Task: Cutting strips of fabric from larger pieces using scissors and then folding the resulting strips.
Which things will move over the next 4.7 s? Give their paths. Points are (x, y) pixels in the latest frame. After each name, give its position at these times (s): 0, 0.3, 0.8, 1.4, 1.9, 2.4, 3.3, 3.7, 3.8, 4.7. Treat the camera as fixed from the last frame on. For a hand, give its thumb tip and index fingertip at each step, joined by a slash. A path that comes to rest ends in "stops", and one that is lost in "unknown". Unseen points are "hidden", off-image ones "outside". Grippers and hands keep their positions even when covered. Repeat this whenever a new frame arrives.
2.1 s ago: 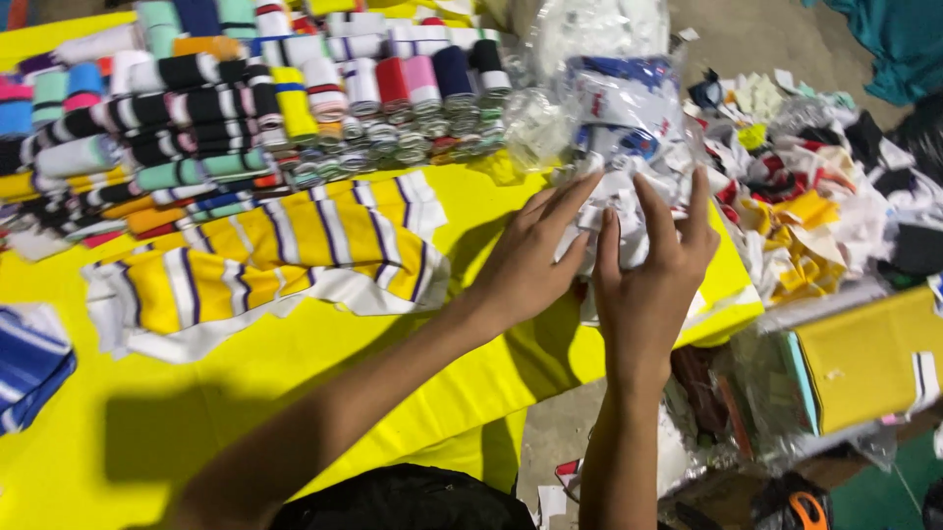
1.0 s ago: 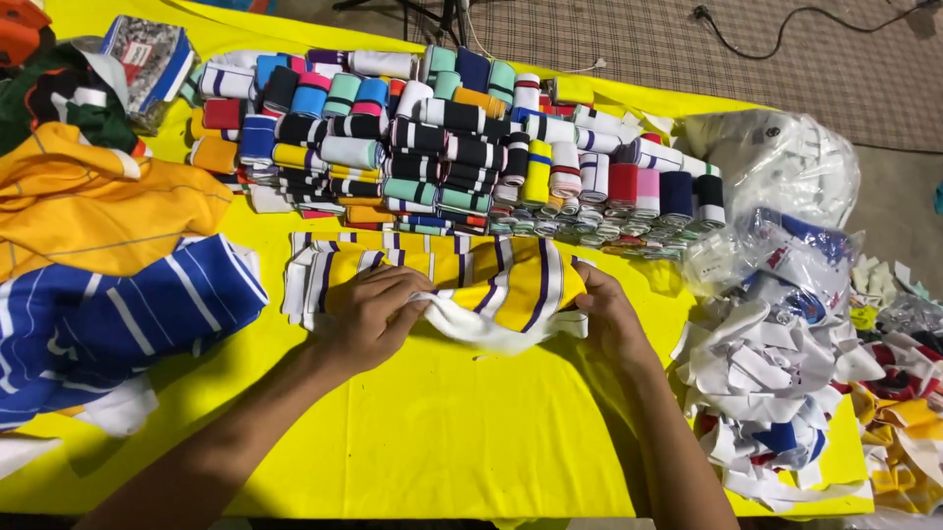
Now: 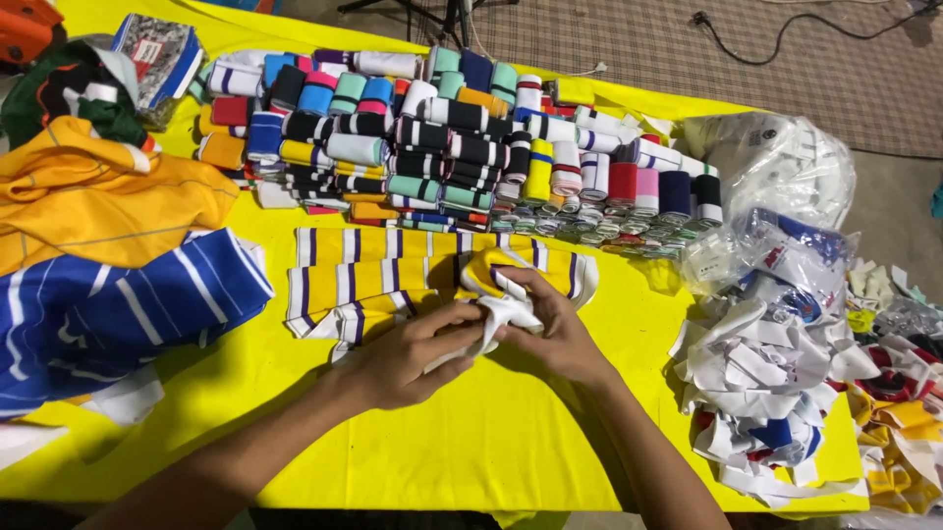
yellow striped fabric with white edge: (464, 294) (458, 304) (461, 291) (481, 283) (481, 280) (474, 284) (459, 328) (418, 301) (420, 305) (439, 305)
left hand: (470, 357)/(501, 327) (471, 331)/(483, 282) (449, 302)/(453, 291) (471, 328)/(466, 280) (463, 327)/(468, 293) (459, 312)/(458, 311) (486, 401)/(436, 408) (494, 392)/(463, 374) (493, 384)/(468, 361) (477, 417)/(488, 335)
right hand: (498, 333)/(499, 275) (499, 338)/(494, 282) (484, 324)/(507, 329) (579, 270)/(543, 257) (503, 307)/(506, 280) (493, 311)/(507, 285) (542, 333)/(512, 330) (539, 333)/(519, 324) (544, 326)/(511, 310) (577, 273)/(532, 278)

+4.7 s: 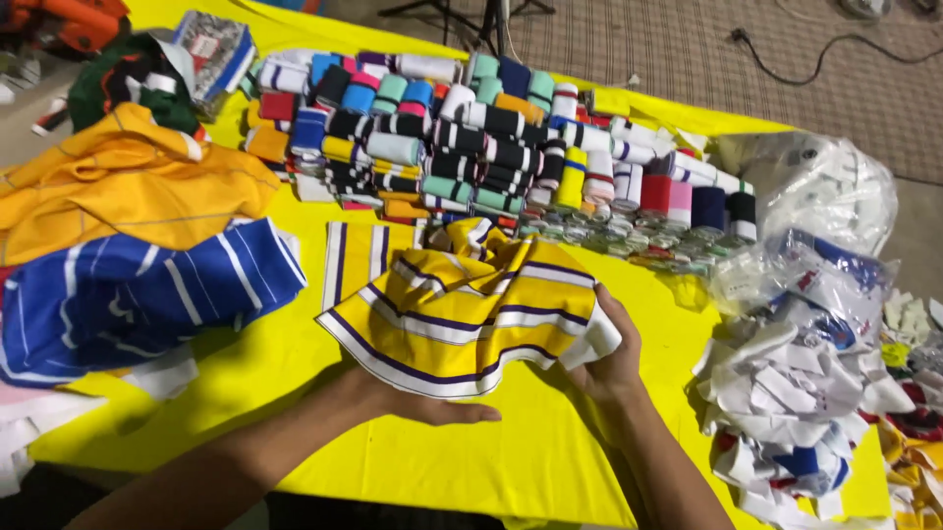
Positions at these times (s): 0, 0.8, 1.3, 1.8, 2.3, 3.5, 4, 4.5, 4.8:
yellow striped fabric with white edge: (464, 309) (467, 292) (431, 304) (436, 350) (450, 335) (427, 340) (433, 342) (431, 334) (413, 327)
large black scissors with cloth-wrapped handle: (577, 306) (577, 306) (577, 306) (577, 306) (577, 306) (577, 306) (577, 306) (543, 293) (546, 294)
left hand: (493, 424)/(509, 342) (499, 347)/(510, 307) (494, 502)/(534, 515) (464, 328)/(458, 322) (472, 311)/(492, 321) (481, 318)/(500, 313) (492, 315)/(503, 299) (468, 295)/(487, 287) (444, 292)/(457, 288)
right hand: (601, 285)/(555, 288) (568, 307)/(551, 276) (440, 308)/(424, 284) (501, 344)/(500, 329) (524, 308)/(522, 299) (492, 338)/(485, 321) (508, 315)/(514, 311) (543, 330)/(557, 308) (568, 335)/(565, 295)

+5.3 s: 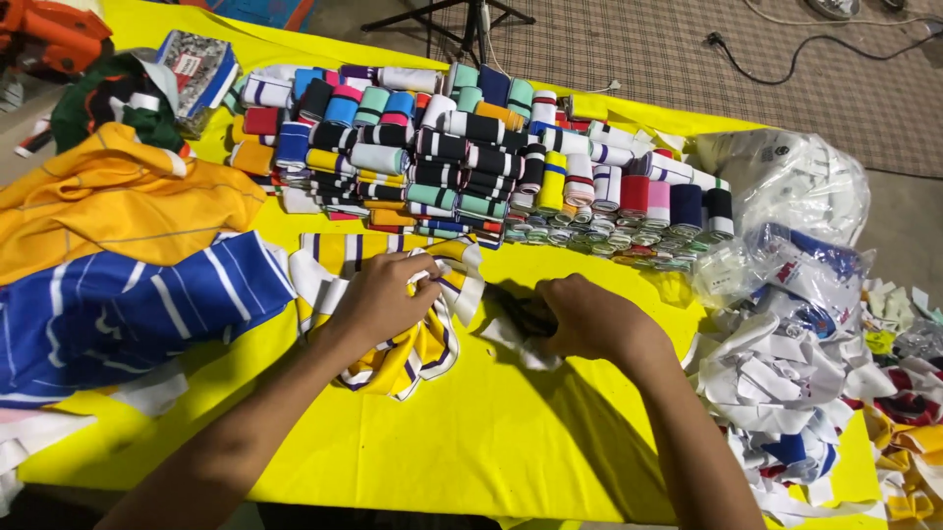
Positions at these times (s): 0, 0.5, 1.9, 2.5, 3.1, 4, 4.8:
large black scissors with cloth-wrapped handle: (519, 312) (533, 339) (530, 317) (522, 320) (536, 317) (528, 323) (527, 328)
left hand: (429, 284)/(439, 281) (427, 274)/(446, 266) (434, 283)/(442, 245) (435, 289)/(438, 268) (418, 258)/(412, 238) (435, 283)/(446, 258) (438, 302)/(453, 275)
right hand: (541, 359)/(544, 318) (531, 366)/(545, 355) (582, 378)/(574, 377) (578, 380)/(572, 387) (583, 376)/(573, 386) (590, 377)/(577, 388) (588, 383)/(579, 391)

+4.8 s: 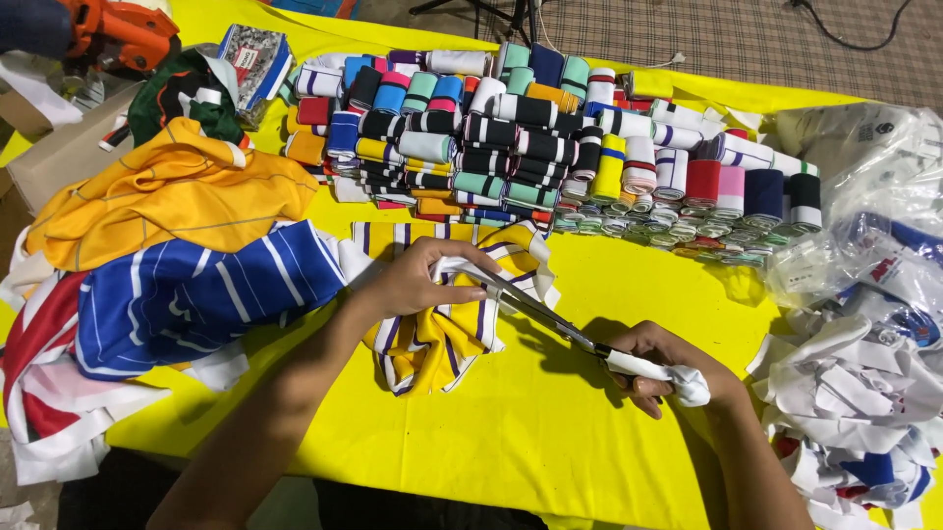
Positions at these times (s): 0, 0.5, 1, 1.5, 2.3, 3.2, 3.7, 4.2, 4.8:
left hand: (482, 296)/(497, 268) (476, 276)/(485, 265) (475, 305)/(489, 285) (475, 310)/(492, 291) (479, 305)/(490, 289) (478, 306)/(488, 291) (477, 305)/(487, 290) (480, 306)/(490, 294) (479, 308)/(491, 297)
right hand: (640, 389)/(629, 396) (641, 382)/(627, 392) (640, 393)/(630, 395) (635, 396)/(628, 395) (636, 392)/(628, 396) (628, 389)/(625, 396) (618, 394)/(620, 401) (634, 392)/(614, 361) (628, 398)/(606, 368)

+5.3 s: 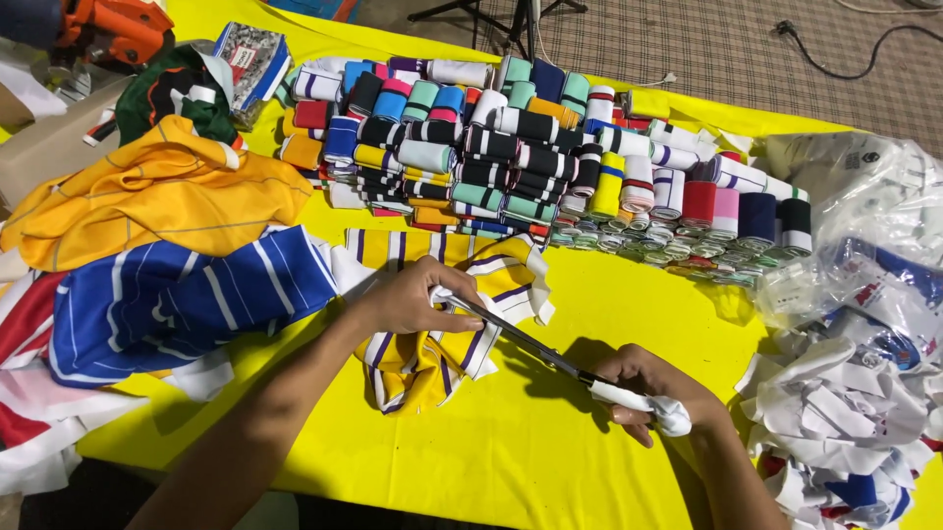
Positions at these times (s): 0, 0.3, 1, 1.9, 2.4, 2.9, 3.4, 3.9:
left hand: (479, 324)/(489, 313) (480, 325)/(490, 314) (478, 326)/(486, 313) (480, 331)/(483, 318) (480, 333)/(483, 322) (481, 334)/(482, 322) (481, 337)/(482, 327) (472, 302)/(480, 286)
right hand: (616, 415)/(603, 386) (624, 418)/(600, 385) (617, 420)/(597, 387) (611, 422)/(594, 389) (600, 420)/(605, 424) (604, 420)/(587, 389) (590, 418)/(605, 425) (604, 405)/(605, 412)

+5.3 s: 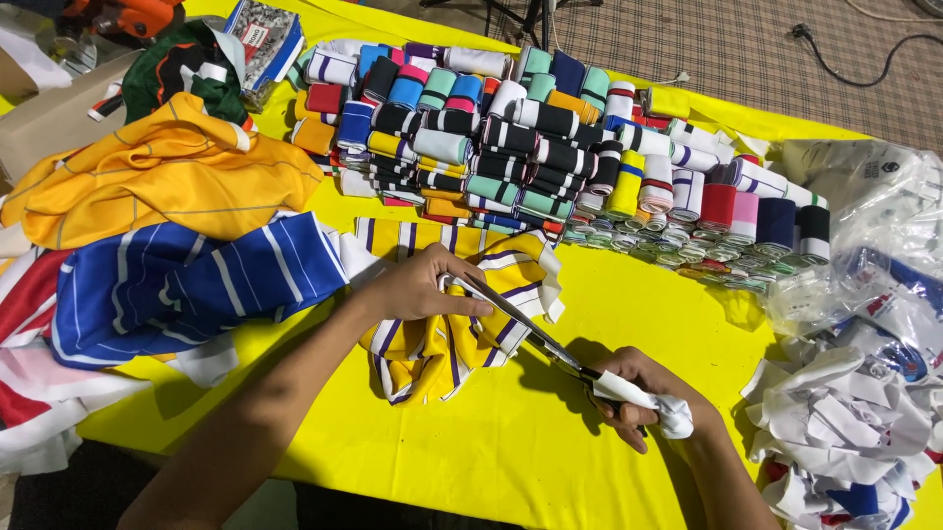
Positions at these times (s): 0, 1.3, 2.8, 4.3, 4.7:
yellow striped fabric with white edge: (445, 327) (442, 327) (452, 345) (437, 345) (434, 342)
large black scissors with cloth-wrapped handle: (567, 361) (560, 361) (583, 308) (577, 320) (604, 321)
left hand: (487, 309)/(493, 299) (489, 314)/(493, 299) (513, 329)/(521, 321) (498, 356)/(525, 358) (503, 342)/(516, 339)
right hand: (626, 412)/(596, 384) (609, 414)/(609, 421) (585, 373)/(609, 351) (604, 382)/(611, 354) (645, 382)/(642, 351)

